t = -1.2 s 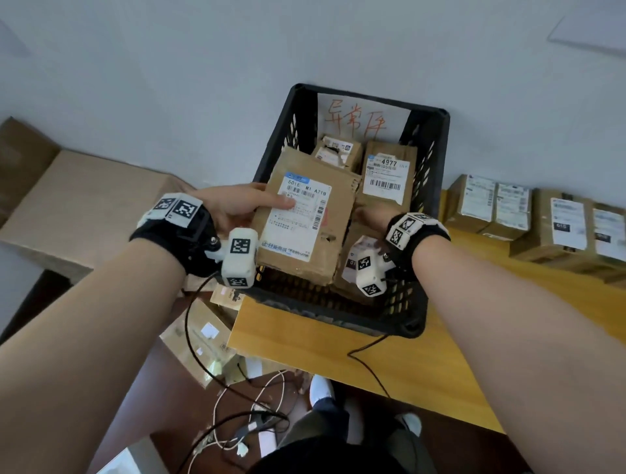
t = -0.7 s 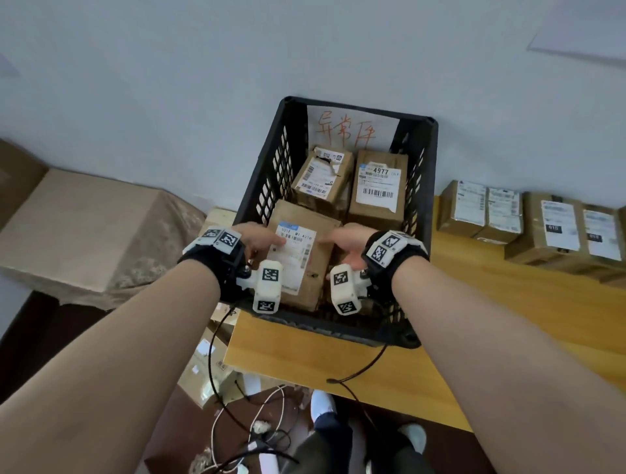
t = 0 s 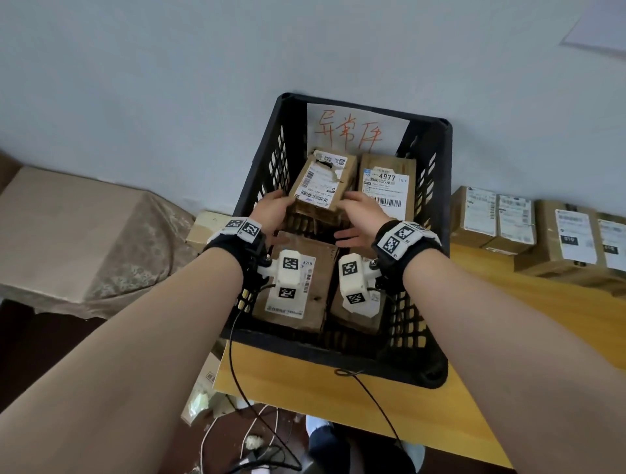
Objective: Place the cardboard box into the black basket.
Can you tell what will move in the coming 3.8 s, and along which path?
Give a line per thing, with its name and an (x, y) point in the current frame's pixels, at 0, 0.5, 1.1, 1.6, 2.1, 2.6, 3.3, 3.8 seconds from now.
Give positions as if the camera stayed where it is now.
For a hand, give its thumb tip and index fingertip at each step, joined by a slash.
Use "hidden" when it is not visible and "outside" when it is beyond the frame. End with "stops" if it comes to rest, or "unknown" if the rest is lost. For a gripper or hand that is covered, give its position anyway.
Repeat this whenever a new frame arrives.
small cardboard box with torn label: (323, 182) (320, 169) (351, 248) (337, 254) (335, 173) (344, 155) (321, 170) (315, 182)
left hand: (293, 198)/(285, 192) (296, 183)/(294, 185) (335, 224)/(328, 245) (322, 244)/(313, 256) (282, 180)/(301, 194) (303, 172)/(340, 197) (316, 179)/(309, 197) (300, 198)/(316, 208)
right hand: (335, 205)/(343, 195) (331, 199)/(338, 189) (367, 270)/(376, 263) (355, 248)/(356, 240) (349, 187)/(359, 178) (365, 171)/(371, 163) (331, 191)/(333, 185) (319, 201)/(330, 196)

